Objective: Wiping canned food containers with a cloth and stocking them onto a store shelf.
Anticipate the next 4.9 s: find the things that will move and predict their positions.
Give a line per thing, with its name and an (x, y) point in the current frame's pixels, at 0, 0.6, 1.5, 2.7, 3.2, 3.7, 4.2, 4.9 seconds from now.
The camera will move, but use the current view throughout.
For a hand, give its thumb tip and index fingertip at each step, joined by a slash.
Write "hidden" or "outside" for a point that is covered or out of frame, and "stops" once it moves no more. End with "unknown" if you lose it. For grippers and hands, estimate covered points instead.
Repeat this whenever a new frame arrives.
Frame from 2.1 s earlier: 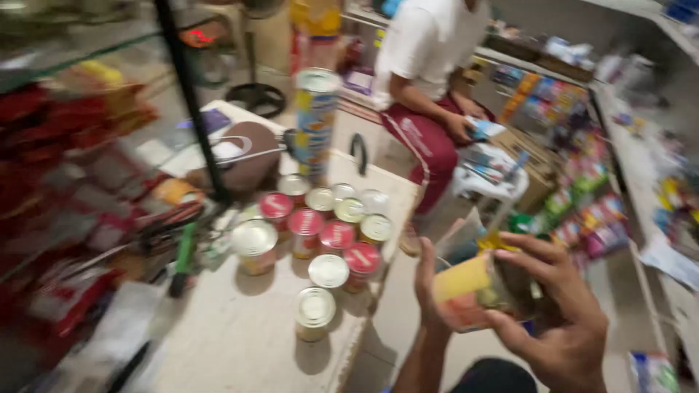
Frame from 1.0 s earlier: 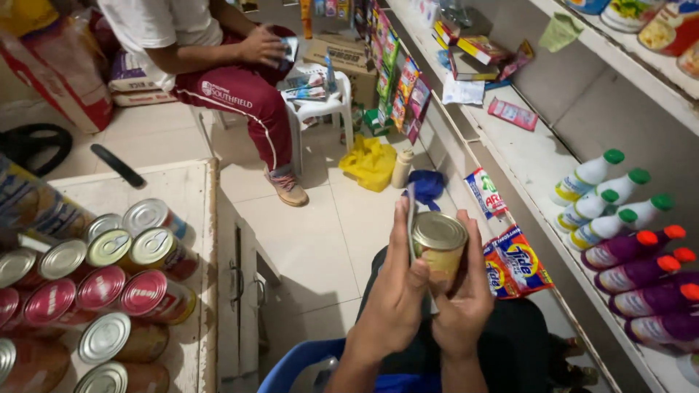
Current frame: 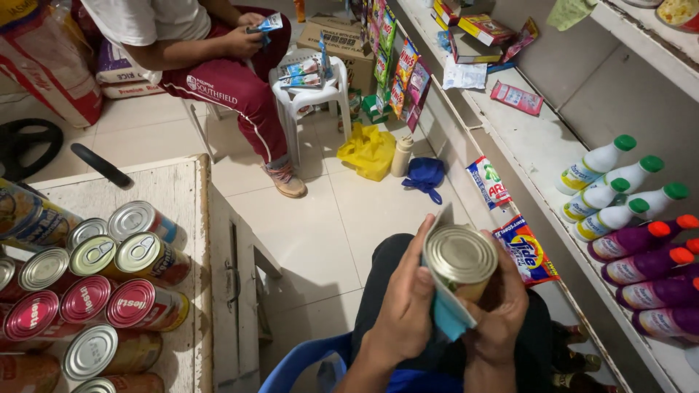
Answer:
tin can with yellow-orange label: (461, 264) (451, 257) (428, 260) (410, 258) (409, 256) (417, 264) (403, 252) (402, 240)
blue and grey wiping cloth: (443, 295) (437, 287) (408, 282) (400, 281) (399, 278) (407, 287) (392, 271) (396, 255)
left hand: (427, 268)/(432, 220) (437, 271)/(421, 216) (443, 297)/(423, 222) (439, 287)/(397, 227) (436, 279)/(397, 225) (440, 306)/(419, 226) (425, 278)/(394, 212) (427, 255)/(390, 203)
right hand: (457, 303)/(486, 237) (440, 294)/(478, 235) (432, 300)/(459, 244) (429, 298)/(439, 247) (423, 304)/(439, 245) (439, 304)/(443, 257) (430, 281)/(438, 237) (413, 296)/(415, 223)

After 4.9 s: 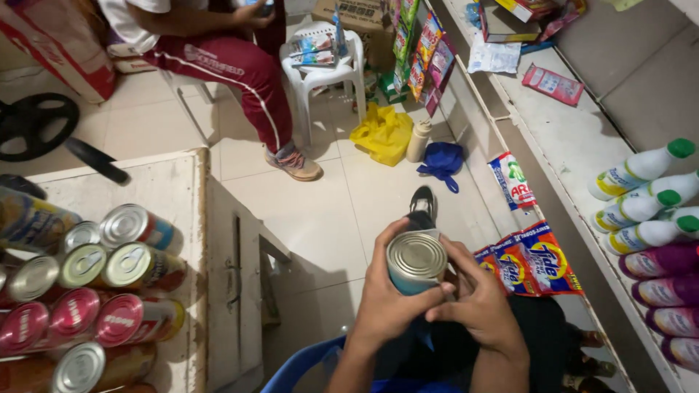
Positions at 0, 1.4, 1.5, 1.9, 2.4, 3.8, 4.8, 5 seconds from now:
tin can with yellow-orange label: (416, 263) (452, 268) (454, 267) (465, 267) (462, 263) (457, 274) (457, 271) (444, 265)
blue and grey wiping cloth: (408, 286) (433, 294) (436, 293) (449, 290) (445, 281) (435, 291) (437, 288) (431, 289)
left hand: (445, 291)/(406, 222) (467, 312)/(455, 231) (470, 313)/(455, 224) (475, 307)/(466, 233) (476, 295)/(465, 228) (463, 308)/(459, 232) (462, 303)/(465, 240) (451, 296)/(448, 229)
right hand: (425, 325)/(432, 238) (460, 302)/(483, 265) (461, 304)/(486, 266) (465, 306)/(490, 254) (451, 313)/(480, 250) (437, 317)/(469, 256) (437, 312)/(472, 257) (430, 314)/(459, 252)

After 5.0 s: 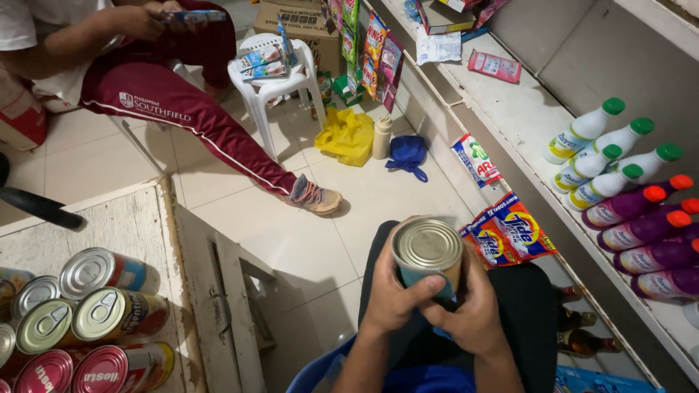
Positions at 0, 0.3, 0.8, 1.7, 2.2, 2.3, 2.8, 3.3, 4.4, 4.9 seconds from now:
tin can with yellow-orange label: (427, 255) (419, 253) (427, 253) (439, 262) (445, 252) (452, 252) (451, 260) (483, 265) (461, 282) (467, 278)
blue and grey wiping cloth: (419, 281) (409, 277) (418, 272) (417, 265) (433, 258) (435, 258) (419, 243) (445, 286) (432, 266) (439, 277)
left hand: (439, 283)/(424, 220) (434, 278)/(416, 218) (442, 283)/(427, 219) (445, 280)/(429, 222) (456, 261)/(432, 211) (445, 250)/(440, 212) (423, 260)/(428, 215) (437, 284)/(455, 227) (422, 281)/(439, 224) (447, 292)/(443, 221)
right hand: (424, 304)/(438, 240) (442, 276)/(447, 239) (435, 294)/(449, 245) (434, 303)/(459, 239) (443, 282)/(461, 233) (452, 289)/(467, 231) (441, 294)/(475, 236) (463, 301)/(503, 245) (444, 324)/(479, 254) (450, 317)/(480, 255)

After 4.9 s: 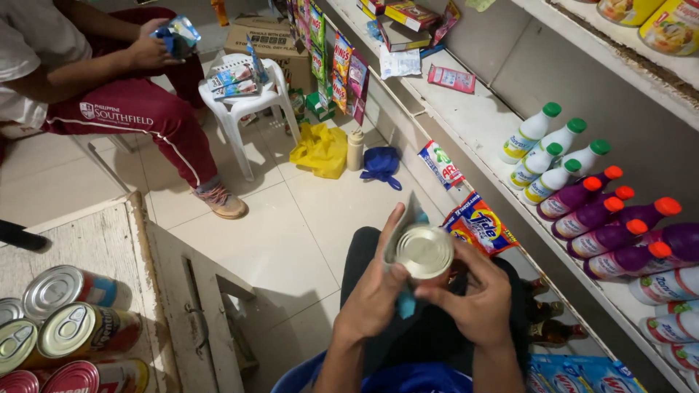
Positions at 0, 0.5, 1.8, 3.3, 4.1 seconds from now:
tin can with yellow-orange label: (425, 258) (433, 255) (439, 253) (428, 268) (432, 269)
blue and grey wiping cloth: (398, 257) (404, 262) (405, 261) (399, 277) (410, 259)
left hand: (401, 264)/(401, 207) (398, 263)/(407, 212) (377, 251)/(411, 219) (399, 281)/(415, 224) (395, 263)/(417, 217)
right hand: (415, 297)/(438, 238) (421, 289)/(452, 234) (424, 287)/(453, 234) (430, 308)/(435, 245) (418, 307)/(444, 234)

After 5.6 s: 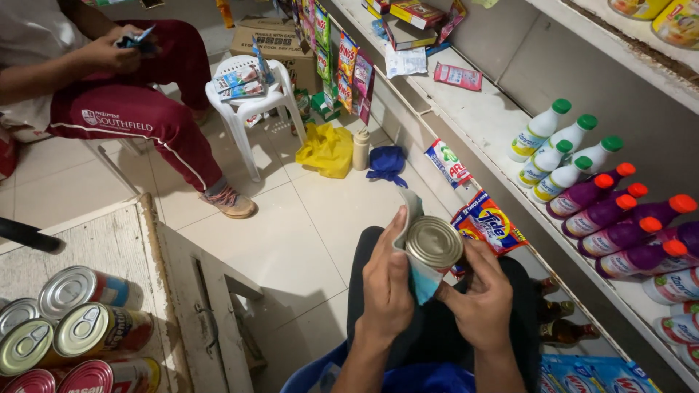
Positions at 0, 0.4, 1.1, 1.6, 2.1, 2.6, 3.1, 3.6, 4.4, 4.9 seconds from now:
tin can with yellow-orange label: (435, 248) (436, 252) (422, 259) (436, 256) (440, 261) (429, 259) (445, 248) (442, 253) (439, 253) (434, 249)
blue and grey wiping cloth: (414, 257) (415, 252) (401, 262) (414, 275) (423, 285) (416, 279) (431, 273) (433, 279) (430, 280) (424, 276)
left hand: (399, 252)/(408, 213) (417, 262)/(400, 210) (389, 259)/(404, 217) (405, 262)/(421, 219) (417, 270)/(428, 224) (399, 266)/(414, 216) (437, 266)/(415, 208) (443, 273)/(416, 212) (440, 277)/(420, 214) (434, 270)/(413, 210)
right hand: (430, 287)/(453, 237) (439, 288)/(458, 238) (422, 298)/(440, 239) (437, 295)/(452, 244) (441, 300)/(457, 246) (426, 295)/(449, 237) (444, 284)/(458, 236) (445, 287)/(458, 239) (443, 288)/(458, 237) (439, 285)/(453, 234)

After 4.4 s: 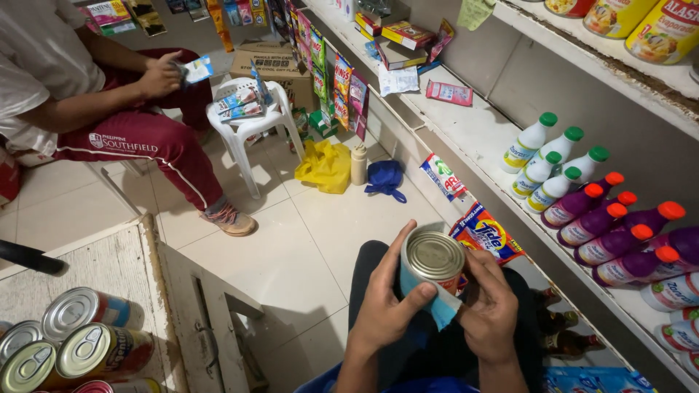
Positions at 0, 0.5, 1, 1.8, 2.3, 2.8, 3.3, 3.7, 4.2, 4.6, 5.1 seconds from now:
tin can with yellow-orange label: (435, 264) (430, 261) (427, 256) (430, 260) (425, 261) (422, 258) (418, 260) (414, 262) (409, 260) (412, 268) (411, 262)
blue and grey wiping cloth: (426, 290) (420, 287) (419, 283) (419, 288) (419, 288) (419, 285) (416, 282) (411, 285) (408, 280) (412, 290) (409, 282)
left hand: (434, 288)/(414, 227) (428, 281)/(408, 223) (423, 274)/(404, 221) (426, 274)/(420, 228) (425, 271)/(417, 229) (427, 269)/(409, 227) (426, 272)/(403, 226) (423, 272)/(400, 228) (430, 275)/(391, 225) (435, 291)/(407, 231) (442, 285)/(402, 227)
right hand: (441, 299)/(453, 248) (437, 297)/(448, 246) (439, 296)/(443, 244) (435, 291)/(442, 251) (430, 293)/(444, 248) (426, 292)/(444, 244) (430, 299)/(439, 247) (421, 297)/(433, 248) (419, 295)/(428, 248) (434, 311)/(430, 252) (437, 302)/(433, 248)

